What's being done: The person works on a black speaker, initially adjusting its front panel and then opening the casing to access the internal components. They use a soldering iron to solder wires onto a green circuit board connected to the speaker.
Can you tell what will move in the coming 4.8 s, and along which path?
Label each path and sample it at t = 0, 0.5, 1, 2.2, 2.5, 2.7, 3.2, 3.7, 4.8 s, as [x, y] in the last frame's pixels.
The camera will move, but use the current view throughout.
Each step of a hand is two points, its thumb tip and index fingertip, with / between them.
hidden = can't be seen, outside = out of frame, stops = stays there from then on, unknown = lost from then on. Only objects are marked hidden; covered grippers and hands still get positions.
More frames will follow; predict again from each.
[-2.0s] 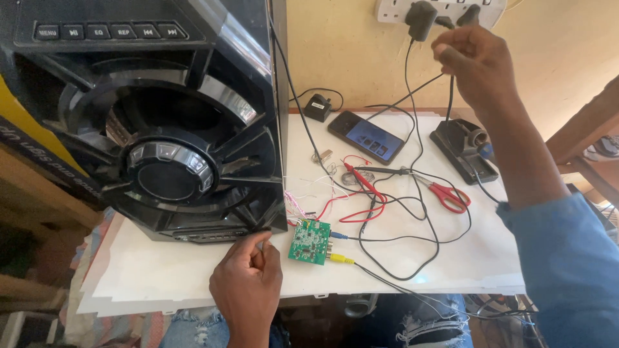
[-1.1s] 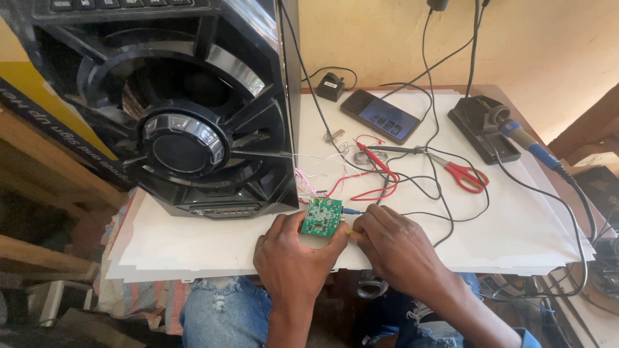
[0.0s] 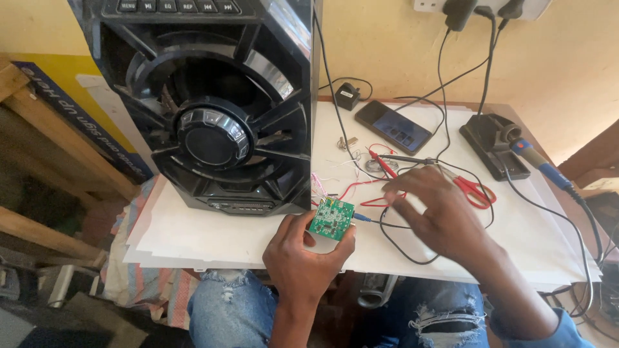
green circuit board: [332, 218] [331, 220] [334, 221] [334, 223] [329, 220] [332, 222] [330, 219] [339, 224] [321, 238]
black speaker front panel: [208, 106] [208, 106] [208, 106] [208, 106] [208, 106] [208, 106] [208, 106] [208, 106] [177, 128]
cable with blue RCA plug: [362, 217] [359, 216] [364, 217] [366, 221] [384, 227] [395, 200] hidden hidden [385, 205]
left hand: [348, 231]/[318, 216] [353, 230]/[317, 216] [352, 232]/[320, 217] [351, 234]/[316, 219] [344, 229]/[309, 216] [351, 230]/[313, 219] [346, 225]/[314, 221] [305, 196]/[269, 181] [276, 229]/[248, 206]
right hand: [396, 186]/[395, 181] [356, 220]/[358, 217] [363, 219]/[371, 229] [363, 227]/[370, 225] [374, 232]/[387, 244] [389, 211]/[393, 211] [352, 250]/[350, 202] [328, 255]/[346, 205] [322, 265]/[326, 210]

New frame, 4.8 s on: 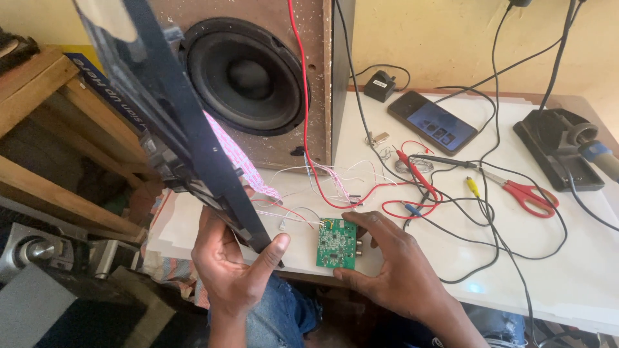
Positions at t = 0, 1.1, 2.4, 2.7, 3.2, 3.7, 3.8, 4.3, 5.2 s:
green circuit board: [337, 244] [327, 245] [321, 254] [319, 249] [330, 247] [325, 249] [324, 248] [314, 243] [338, 236]
black speaker front panel: [179, 126] [136, 123] [118, 118] [149, 107] [164, 113] [165, 114] [159, 114] [188, 138] [188, 138]
left hand: [284, 235]/[256, 208] [244, 262]/[225, 210] [156, 253]/[159, 206] [146, 217]/[146, 216] [147, 216]/[146, 206] [169, 234]/[144, 215] [173, 246]/[143, 231] [300, 237]/[291, 223] [318, 210]/[307, 211]
right hand: [335, 274]/[343, 215] [328, 279]/[331, 221] [326, 286]/[326, 225] [323, 283]/[326, 222] [334, 280]/[336, 218] [327, 281]/[332, 215] [327, 280]/[331, 215] [331, 261]/[338, 215] [350, 223]/[352, 214]

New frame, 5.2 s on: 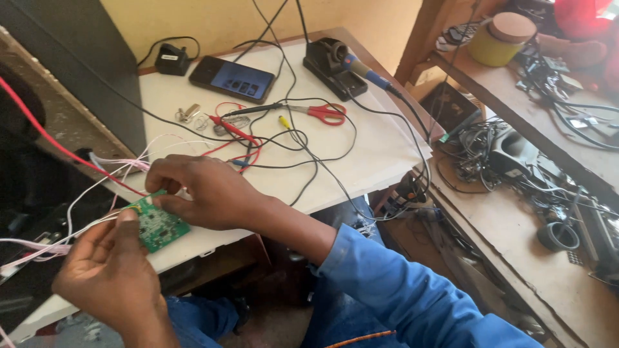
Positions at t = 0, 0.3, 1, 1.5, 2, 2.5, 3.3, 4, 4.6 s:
green circuit board: [160, 222] [159, 220] [151, 220] [144, 220] [145, 224] [142, 228] [142, 230] [141, 233] [148, 231]
left hand: [127, 208]/[117, 215] [130, 212]/[119, 220] [118, 222]/[119, 220] [109, 215]/[111, 217] [103, 222]/[109, 226] [96, 226]/[103, 224] [100, 229]/[106, 230] [90, 231]/[102, 228] [106, 229]/[117, 226]
right hand: [158, 203]/[155, 193] [162, 205]/[158, 191] [154, 199]/[146, 189] [151, 201]/[145, 191] [155, 206]/[149, 190] [147, 223]/[145, 205] [132, 221]/[134, 212] [135, 219]/[140, 214] [151, 157]/[153, 149]

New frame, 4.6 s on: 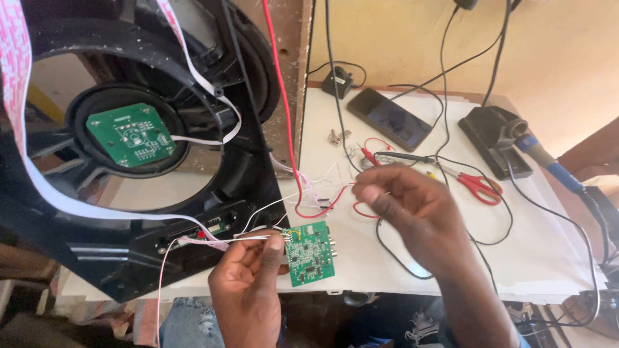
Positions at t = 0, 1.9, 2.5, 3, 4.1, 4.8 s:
green circuit board: [309, 253] [309, 250] [312, 246] [304, 244] [300, 245] [298, 249]
blue and grey soldering iron: hidden [597, 102] [481, 222] [391, 315] [390, 307] [413, 317]
left hand: [280, 237]/[281, 234] [278, 235]/[278, 232] [288, 235]/[289, 235] [280, 239]/[282, 236] [275, 239]/[280, 237] [266, 233]/[276, 231]
right hand: [362, 194]/[356, 182] [607, 87]/[597, 97] unknown

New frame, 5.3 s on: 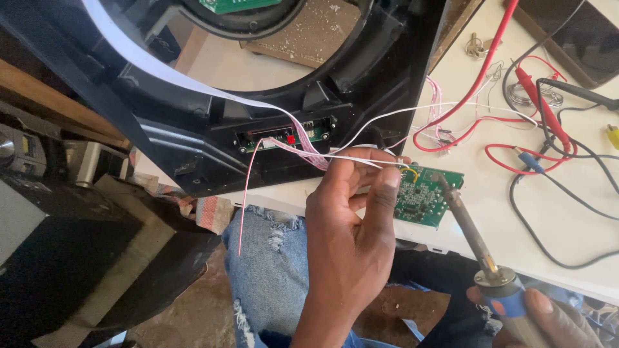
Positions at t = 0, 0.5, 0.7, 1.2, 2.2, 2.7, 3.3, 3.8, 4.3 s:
blue and grey soldering iron: [496, 293] [477, 283] [476, 280] [473, 275] [471, 272] [471, 273] [476, 275] [483, 276] hidden
left hand: [393, 172]/[395, 164] [384, 172]/[388, 167] [384, 168]/[386, 169] [385, 172]/[388, 167] [384, 174]/[388, 168] [383, 175]/[386, 169] [382, 175]/[386, 169] [380, 177]/[386, 169] [378, 180]/[385, 169]

